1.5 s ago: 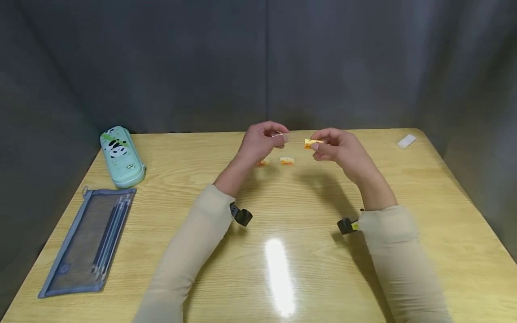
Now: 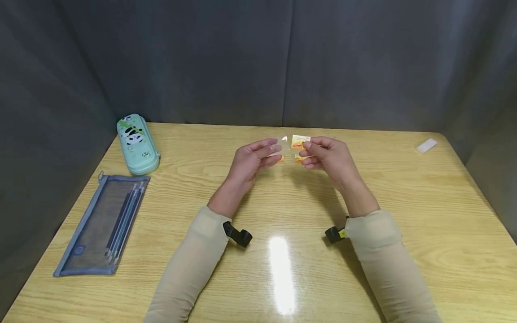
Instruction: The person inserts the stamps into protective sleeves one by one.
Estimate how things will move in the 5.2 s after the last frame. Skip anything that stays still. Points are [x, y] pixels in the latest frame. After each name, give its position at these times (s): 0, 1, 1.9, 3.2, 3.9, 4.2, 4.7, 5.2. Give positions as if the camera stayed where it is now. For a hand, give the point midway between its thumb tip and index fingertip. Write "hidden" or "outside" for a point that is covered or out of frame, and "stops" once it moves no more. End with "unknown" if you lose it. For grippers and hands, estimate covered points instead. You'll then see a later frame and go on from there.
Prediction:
orange and yellow stamp: [301, 142] [303, 141] [301, 141] [301, 141] [299, 145] [298, 147] [296, 151] [291, 153]
clear plastic stamp sleeve: [279, 145] [282, 148] [280, 150] [282, 150] [281, 150] [281, 149] [284, 152] [286, 153]

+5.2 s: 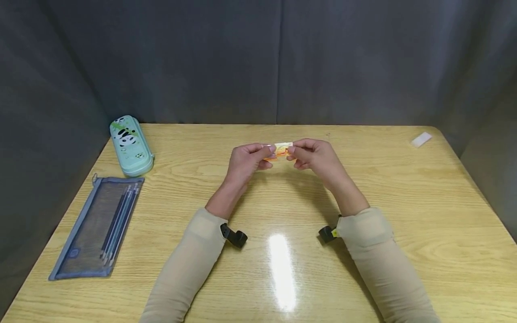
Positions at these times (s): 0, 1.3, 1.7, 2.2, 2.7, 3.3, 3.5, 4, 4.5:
orange and yellow stamp: [284, 150] [282, 150] [281, 151] [281, 153] [282, 154] [283, 154] [284, 152] [285, 151] [310, 140]
clear plastic stamp sleeve: [279, 151] [282, 150] [281, 151] [281, 153] [282, 154] [284, 154] [285, 152] [286, 151] [310, 140]
left hand: [274, 149] [277, 150] [277, 149] [278, 151] [279, 152] [279, 152] [277, 151] [277, 150] [299, 139]
right hand: [289, 149] [292, 148] [290, 151] [289, 154] [288, 153] [291, 154] [293, 151] [294, 150] [319, 140]

